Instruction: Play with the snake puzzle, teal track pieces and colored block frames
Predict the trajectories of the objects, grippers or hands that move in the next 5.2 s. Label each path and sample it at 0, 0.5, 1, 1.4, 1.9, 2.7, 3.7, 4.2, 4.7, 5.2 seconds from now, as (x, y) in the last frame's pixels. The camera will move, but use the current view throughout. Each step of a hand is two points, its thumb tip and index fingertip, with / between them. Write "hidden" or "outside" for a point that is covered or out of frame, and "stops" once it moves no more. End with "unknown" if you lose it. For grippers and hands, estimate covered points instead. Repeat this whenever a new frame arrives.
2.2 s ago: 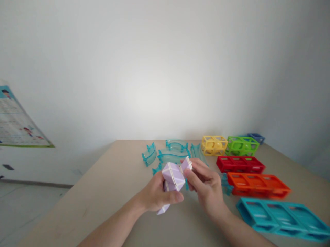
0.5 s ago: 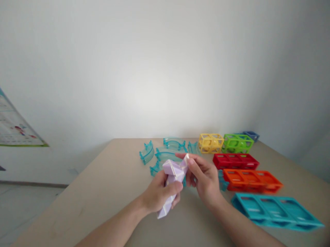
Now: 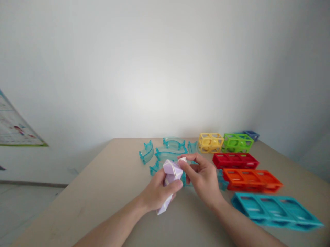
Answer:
purple and white snake puzzle: (171, 181) (172, 182) (169, 183) (167, 185) (163, 193) (164, 191) (163, 159) (168, 161) (167, 164) (172, 169)
left hand: (183, 182)/(179, 181) (183, 185)/(177, 186) (179, 186)/(175, 186) (172, 179)/(176, 187) (164, 168)/(185, 192) (168, 165)/(181, 194) (158, 155)/(167, 152) (162, 162)/(169, 162) (161, 162)/(167, 162) (169, 164)/(168, 157)
right hand: (181, 161)/(182, 161) (180, 163)/(184, 166) (181, 163)/(178, 167) (186, 162)/(177, 166) (181, 170)/(173, 161) (181, 169)/(178, 168) (167, 175)/(170, 167) (165, 178)/(168, 177) (167, 178)/(169, 178) (183, 160)/(169, 169)

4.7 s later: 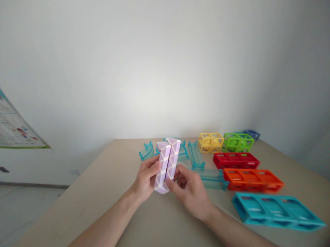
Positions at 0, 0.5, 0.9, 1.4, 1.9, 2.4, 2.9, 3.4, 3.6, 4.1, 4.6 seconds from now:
purple and white snake puzzle: (167, 165) (172, 170) (173, 167) (174, 165) (175, 162) (177, 165) (178, 165) (175, 162) (173, 162) (164, 158) (162, 158)
left hand: (161, 162)/(167, 162) (169, 165)/(168, 158) (170, 165)/(170, 157) (174, 172)/(175, 168) (170, 169)/(173, 167) (175, 178)/(174, 172) (175, 179)/(175, 171) (169, 169)/(173, 165) (168, 164)/(173, 160) (163, 161)/(169, 158) (160, 163)/(169, 164)
right hand: (167, 178)/(169, 179) (182, 160)/(169, 169) (172, 168)/(168, 170) (175, 167)/(173, 168) (179, 164)/(173, 165) (175, 172)/(172, 170) (174, 172)/(171, 167) (175, 172)/(173, 163) (174, 169)/(173, 160) (178, 168)/(177, 161) (175, 168)/(174, 154)

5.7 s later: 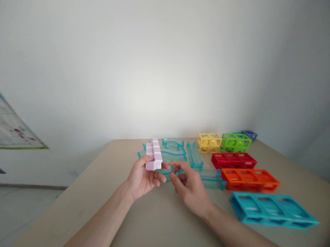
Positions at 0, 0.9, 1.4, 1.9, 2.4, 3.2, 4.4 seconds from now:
purple and white snake puzzle: (154, 155) (122, 190) (123, 194) (123, 193) (133, 192) (128, 187) (125, 187)
left hand: (155, 157)/(164, 161) (122, 199)/(112, 191) (111, 200)/(115, 194) (110, 201)/(112, 193) (130, 212)/(129, 191) (126, 207)/(127, 190) (127, 205)/(119, 185)
right hand: (171, 174)/(169, 167) (168, 179)/(164, 174) (167, 181)/(163, 177) (166, 182)/(163, 178) (166, 182)/(162, 178) (167, 183)/(162, 180) (228, 207)/(216, 184)

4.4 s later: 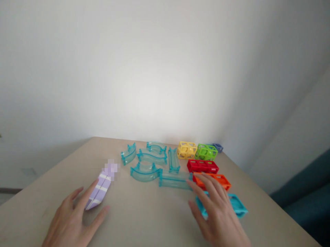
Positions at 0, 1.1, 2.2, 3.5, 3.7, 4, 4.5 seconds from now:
purple and white snake puzzle: (102, 185) (123, 161) (124, 157) stops
short curved teal track: (128, 154) (132, 146) (134, 141) stops
wavy teal track: (152, 158) (152, 158) (151, 155) (150, 153) (150, 151) (150, 153) (151, 154)
wide curved teal track: (145, 174) (141, 174) (146, 165) (145, 164) (143, 158) (141, 159) (144, 165)
straight teal track: (176, 180) (177, 179) (160, 167) (154, 170) (153, 166) (151, 166) (155, 168)
straight teal track: (174, 160) (174, 160) (170, 154) (169, 154) (169, 154) (170, 151) (173, 152)
left hand: (101, 205)/(95, 184) (125, 171)/(127, 165) (145, 169)/(148, 160) (147, 158)/(141, 149) (152, 162)/(140, 149) (151, 165)/(137, 150) (149, 162)/(137, 152)
right hand: (192, 203)/(187, 184) (146, 174)/(146, 162) (167, 171)/(166, 161) (157, 157)/(157, 154) (156, 158)/(153, 154) (161, 162)/(155, 150) (160, 162)/(157, 158)

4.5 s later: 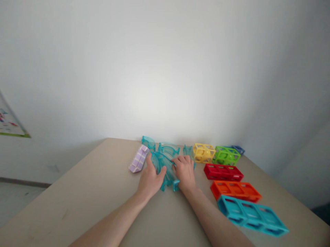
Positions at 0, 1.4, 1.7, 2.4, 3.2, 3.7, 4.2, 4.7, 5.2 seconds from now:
purple and white snake puzzle: (139, 158) (139, 158) (139, 158) (139, 158) (139, 158) (139, 158) (139, 158) (139, 158) (147, 153)
arched teal track: (169, 149) (169, 149) (169, 149) (169, 149) (169, 149) (169, 147) (168, 143) stops
straight teal track: (170, 171) (167, 168) (167, 169) (168, 168) (168, 165) (168, 164) (166, 162) hidden hidden
straight teal track: (189, 154) (189, 157) (189, 157) (189, 157) (182, 157) (181, 156) (177, 155) stops
left hand: (164, 165)/(151, 153) (171, 175)/(166, 160) (170, 175)/(166, 159) (167, 172)/(165, 159) (169, 174)/(166, 158) (169, 172)/(166, 156) (166, 169)/(165, 155) (161, 161)/(157, 150) (147, 157)/(147, 150)
right hand: (175, 164)/(171, 160) (172, 164)/(170, 160) (175, 164)/(171, 169) (174, 165)/(173, 173) (177, 163)/(183, 166) (178, 164)/(180, 168) (177, 165)/(177, 169) (173, 160)/(177, 156) (171, 161)/(176, 157)

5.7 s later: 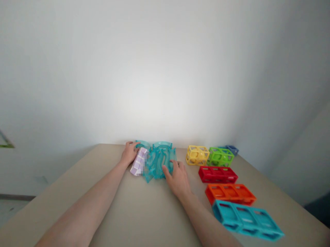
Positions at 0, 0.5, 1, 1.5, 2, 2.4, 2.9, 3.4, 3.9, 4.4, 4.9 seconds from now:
purple and white snake puzzle: (139, 161) (139, 161) (139, 161) (139, 161) (139, 161) (138, 159) (148, 155) (145, 153) (141, 155) stops
short curved teal track: (142, 145) (133, 133) (176, 143) (149, 136) (148, 154) hidden hidden hidden hidden hidden hidden
teal block frame: (246, 220) (246, 220) (246, 220) (246, 220) (246, 220) (246, 220) (246, 220) (246, 220) (243, 216) (227, 194) (226, 192)
orange block frame: (230, 194) (230, 194) (230, 194) (230, 194) (230, 194) (230, 194) (230, 194) (230, 194) (227, 194) (218, 180) (216, 179)
red block frame: (218, 174) (218, 174) (218, 174) (218, 174) (218, 174) (218, 174) (218, 174) (218, 174) (218, 174) (211, 170) (206, 170)
left hand: (137, 148)/(139, 143) (132, 138)/(128, 135) (174, 153)/(171, 157) (150, 146)/(146, 147) (154, 150)/(145, 152) (155, 146)/(144, 146) (155, 180)/(153, 156) (155, 164)/(144, 147) (155, 171)/(155, 158) (161, 175)/(163, 164) (160, 175)/(163, 164)
right hand: (165, 166)/(170, 160) (166, 163)/(172, 156) (170, 164)/(173, 151) (164, 162)/(168, 155) (164, 164)/(168, 153) (167, 161)/(173, 153) (169, 160)/(173, 153) (170, 161)/(175, 151) (226, 207)/(227, 185) (212, 184)/(210, 169) (200, 153)/(200, 146)

